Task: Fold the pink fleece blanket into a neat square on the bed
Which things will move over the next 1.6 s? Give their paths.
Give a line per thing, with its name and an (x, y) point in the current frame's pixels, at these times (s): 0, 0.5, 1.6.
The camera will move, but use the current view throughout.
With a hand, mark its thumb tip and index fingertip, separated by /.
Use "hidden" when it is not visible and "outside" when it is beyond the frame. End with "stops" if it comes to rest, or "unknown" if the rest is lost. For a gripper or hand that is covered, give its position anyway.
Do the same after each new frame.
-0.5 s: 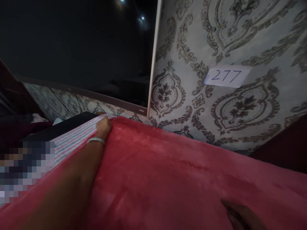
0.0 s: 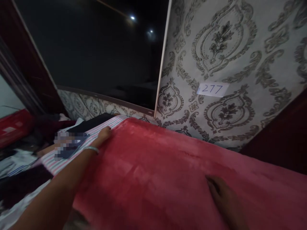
pink fleece blanket: (187, 182) (195, 202) (197, 206)
left hand: (111, 130)/(111, 129) (89, 151)/(90, 153) (70, 164)/(70, 166)
right hand: (210, 179)/(205, 176) outside outside

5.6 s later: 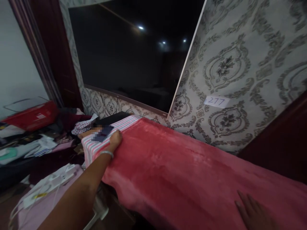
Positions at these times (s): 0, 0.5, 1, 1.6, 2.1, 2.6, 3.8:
pink fleece blanket: (192, 179) (190, 179) (193, 185) (195, 184) (196, 187) (195, 186) (199, 188)
left hand: (121, 134)/(120, 133) (119, 134)/(120, 129) (122, 133)/(123, 129) (123, 133)/(122, 129) (125, 135)/(125, 133) (124, 136)/(125, 133) (116, 124)/(118, 126)
right hand: (235, 206)/(235, 187) (236, 206)/(236, 188) (239, 203)/(238, 192) (240, 204)/(240, 193) (194, 175)/(192, 172) (180, 169)/(178, 168) (191, 165)/(188, 166)

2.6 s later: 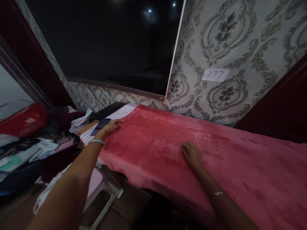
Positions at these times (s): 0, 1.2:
left hand: (122, 126)/(123, 124) (111, 116)/(113, 117)
right hand: (182, 147)/(180, 147) (192, 142)/(190, 144)

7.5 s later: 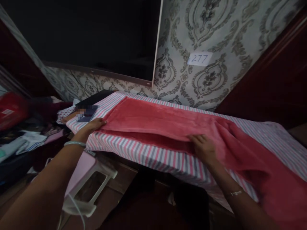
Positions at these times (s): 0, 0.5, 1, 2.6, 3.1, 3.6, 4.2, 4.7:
pink fleece blanket: (199, 131) (191, 131) (185, 136) (178, 136) (178, 138) (173, 134) (174, 130) (172, 132)
right hand: (195, 141)/(187, 137) (190, 148)/(183, 142) (185, 160)/(176, 154) (160, 149)/(155, 139) (176, 117)/(174, 113) (182, 116)/(183, 118) (178, 112)/(180, 113) (206, 118)/(206, 111)

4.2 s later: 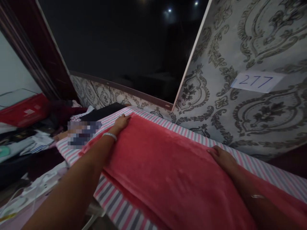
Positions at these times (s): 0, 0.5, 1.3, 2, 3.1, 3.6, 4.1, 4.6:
pink fleece blanket: (201, 182) (201, 192) (198, 181) (192, 187) (198, 206) (195, 205) (188, 200) outside
left hand: (130, 119)/(131, 117) (170, 149)/(171, 139) (182, 155)/(182, 145) (196, 165)/(193, 154) outside outside/(226, 217) outside unknown
right hand: (208, 149)/(210, 150) (282, 192)/(276, 172) unknown

